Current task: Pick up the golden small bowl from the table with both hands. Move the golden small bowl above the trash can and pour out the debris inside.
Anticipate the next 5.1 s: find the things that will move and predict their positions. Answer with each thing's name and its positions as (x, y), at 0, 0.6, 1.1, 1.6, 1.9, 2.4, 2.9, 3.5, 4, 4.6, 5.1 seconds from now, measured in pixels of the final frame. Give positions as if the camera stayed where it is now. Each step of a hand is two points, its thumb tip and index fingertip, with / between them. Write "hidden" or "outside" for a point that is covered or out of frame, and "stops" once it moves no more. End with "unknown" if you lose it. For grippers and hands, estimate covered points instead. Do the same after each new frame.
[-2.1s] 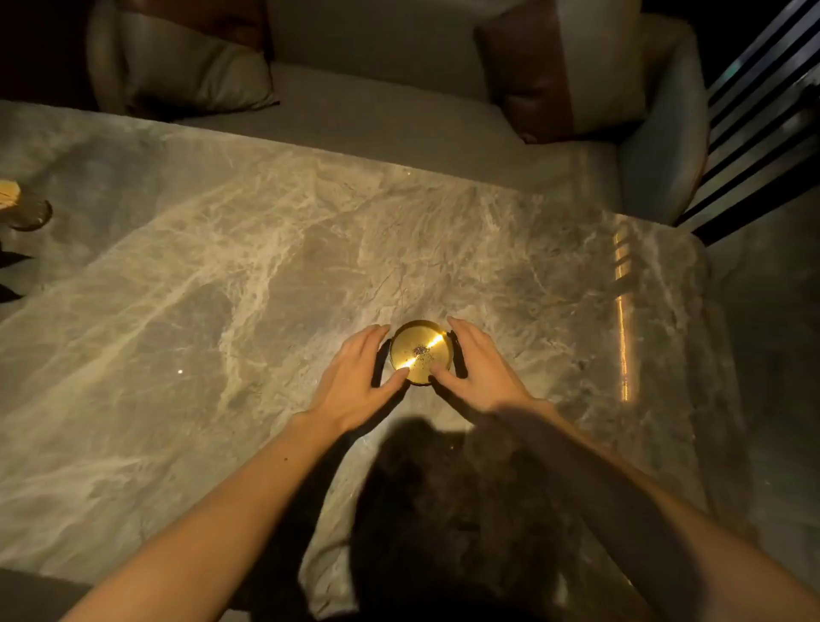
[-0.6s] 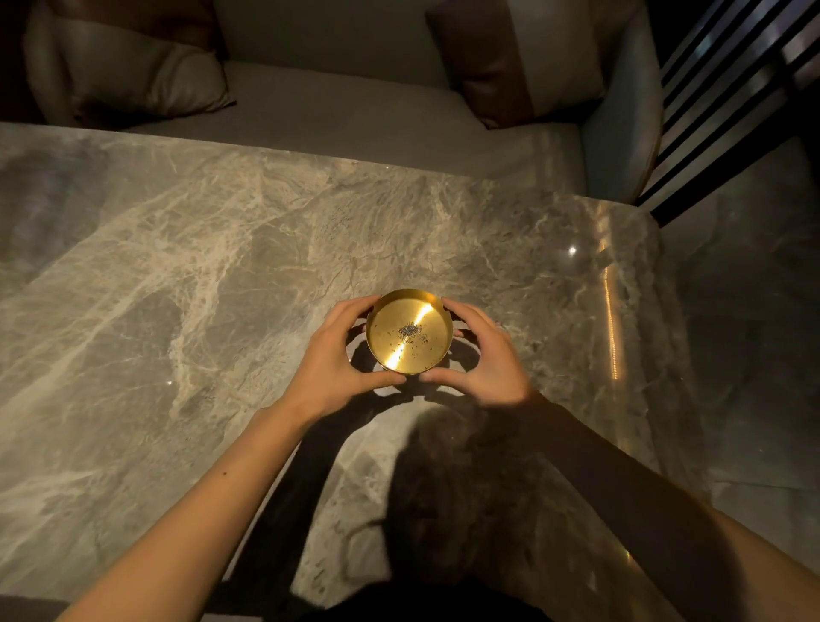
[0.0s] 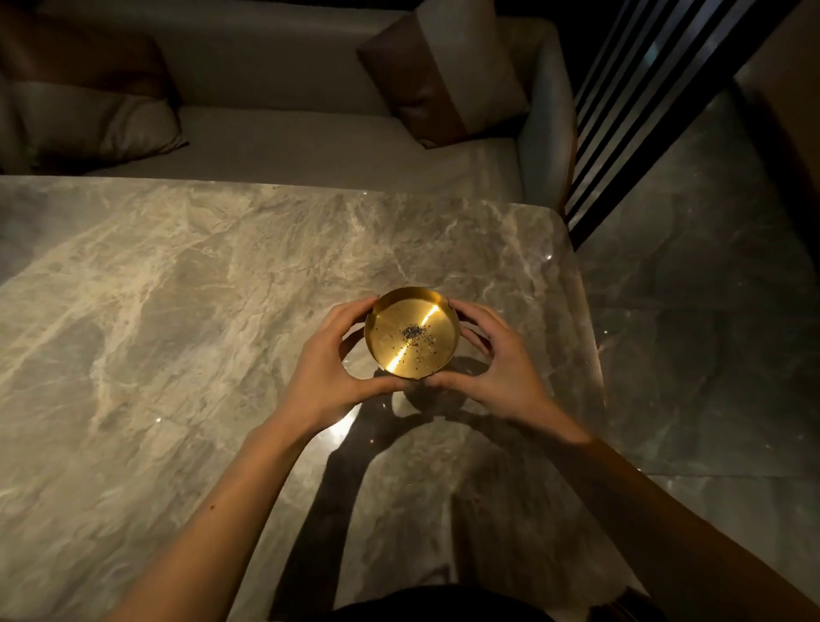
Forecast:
small golden bowl: (411, 332) (503, 332) (518, 343) (642, 351) (687, 375) (666, 403) (617, 416) (577, 417) (562, 420) stops
left hand: (416, 386)/(391, 298) (501, 384)/(470, 302) (516, 389)/(495, 313) (649, 395)/(614, 327) (697, 412)/(653, 355) (677, 430)/(639, 390) (627, 437)/(593, 414) (581, 426)/(568, 416) (565, 418)/(556, 417) (548, 407)/(540, 415) (559, 434)/(542, 407)
right hand: (429, 385)/(447, 302) (519, 378)/(533, 308) (526, 389)/(549, 327) (665, 391)/(665, 334) (715, 411)/(698, 363) (690, 430)/(673, 393) (642, 435)/(627, 411) (591, 427)/(588, 414) (573, 419)/(571, 418) (562, 406)/(557, 419) (565, 404)/(572, 418)

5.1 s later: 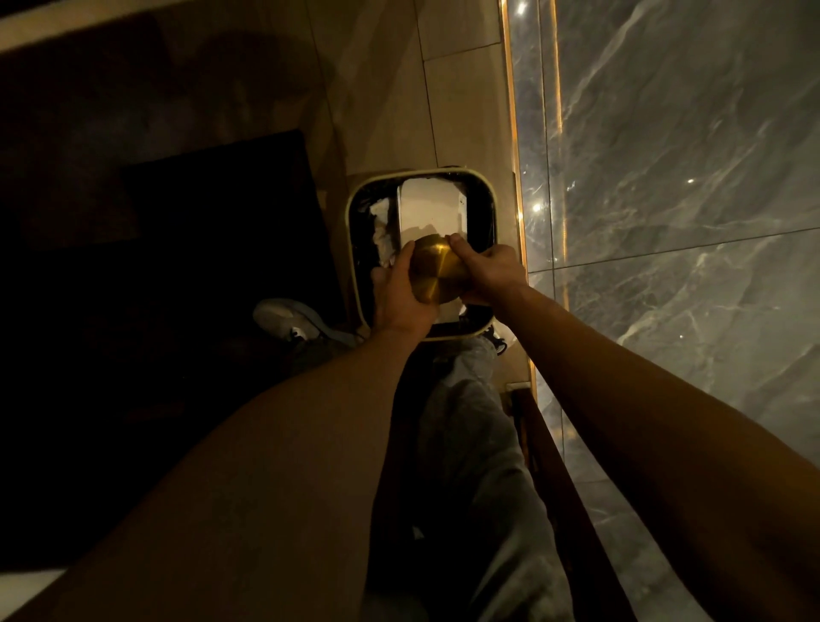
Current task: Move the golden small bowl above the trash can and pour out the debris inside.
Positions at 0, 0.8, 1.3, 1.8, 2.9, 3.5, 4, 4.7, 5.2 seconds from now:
small golden bowl: (437, 268) (442, 265) (439, 268) (437, 267) (437, 260) (440, 256) (437, 258) (435, 252) (471, 257)
left hand: (437, 302)/(409, 244) (443, 304)/(420, 223) (447, 308)/(417, 224) (449, 308)/(415, 231) (451, 302)/(416, 224) (452, 299)/(416, 223) (451, 301)/(415, 225) (460, 285)/(412, 238) (471, 228)/(458, 254)
right hand: (452, 233)/(465, 265) (461, 256)/(463, 267) (482, 309)/(454, 246) (472, 303)/(436, 263) (452, 308)/(442, 256) (450, 298)/(437, 245) (446, 299)/(442, 245) (467, 271)/(457, 233) (504, 231)/(496, 243)

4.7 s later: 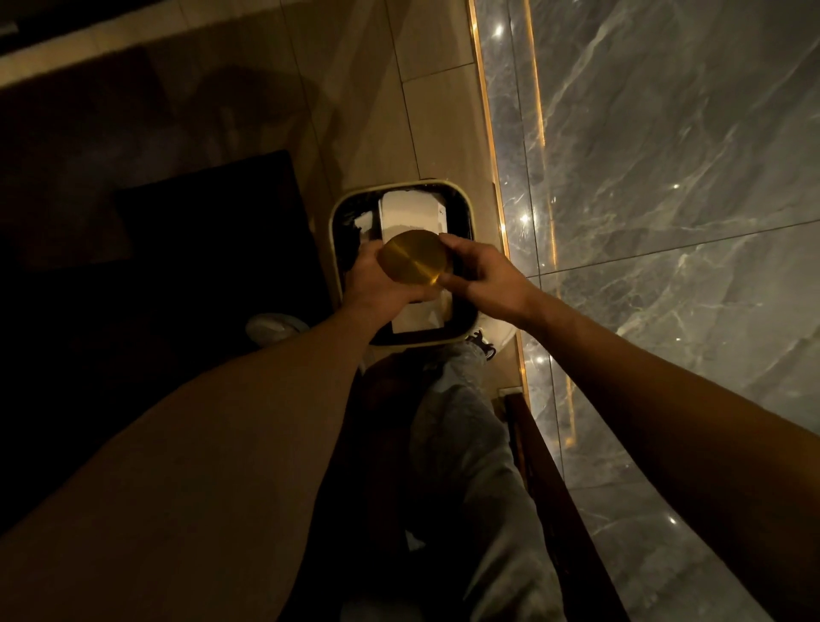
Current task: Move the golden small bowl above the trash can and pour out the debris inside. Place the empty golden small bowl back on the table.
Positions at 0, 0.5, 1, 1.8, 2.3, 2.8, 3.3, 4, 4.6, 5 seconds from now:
small golden bowl: (414, 259) (445, 262) (484, 262) hidden hidden hidden hidden hidden hidden hidden
left hand: (439, 289)/(392, 247) (442, 233)/(434, 259) (490, 275)/(458, 189) unknown
right hand: (444, 276)/(434, 240) (475, 236)/(468, 247) (538, 209)/(523, 225) unknown

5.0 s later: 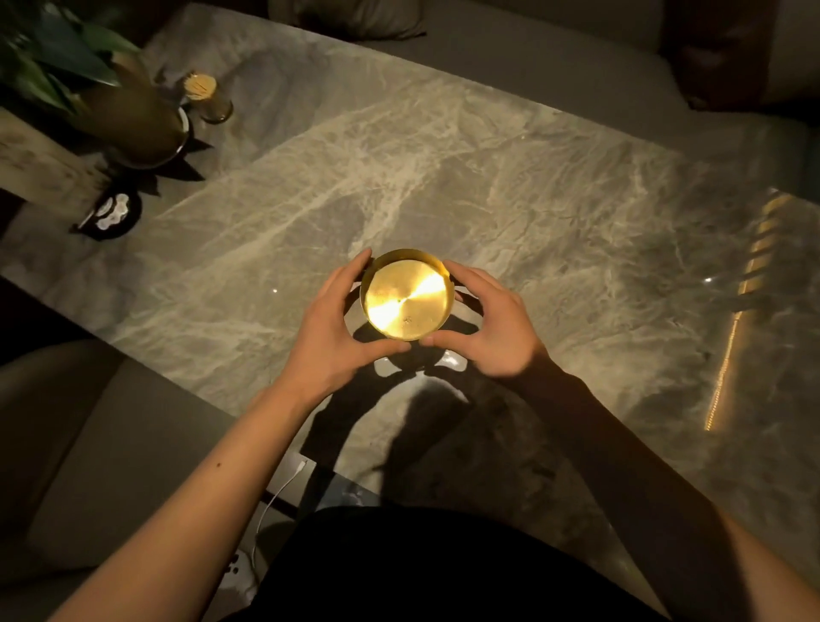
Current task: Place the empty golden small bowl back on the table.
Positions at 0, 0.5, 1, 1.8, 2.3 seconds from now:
small golden bowl: (406, 295) (244, 251) (74, 260) (62, 261) (64, 259)
left hand: (409, 343)/(370, 251) (244, 291)/(219, 219) (70, 299)/(48, 243) (73, 293)/(47, 256) (80, 293)/(48, 258)
right hand: (417, 341)/(435, 266) (251, 291)/(275, 224) (80, 293)/(103, 233) (64, 286)/(85, 237) (66, 283)/(87, 237)

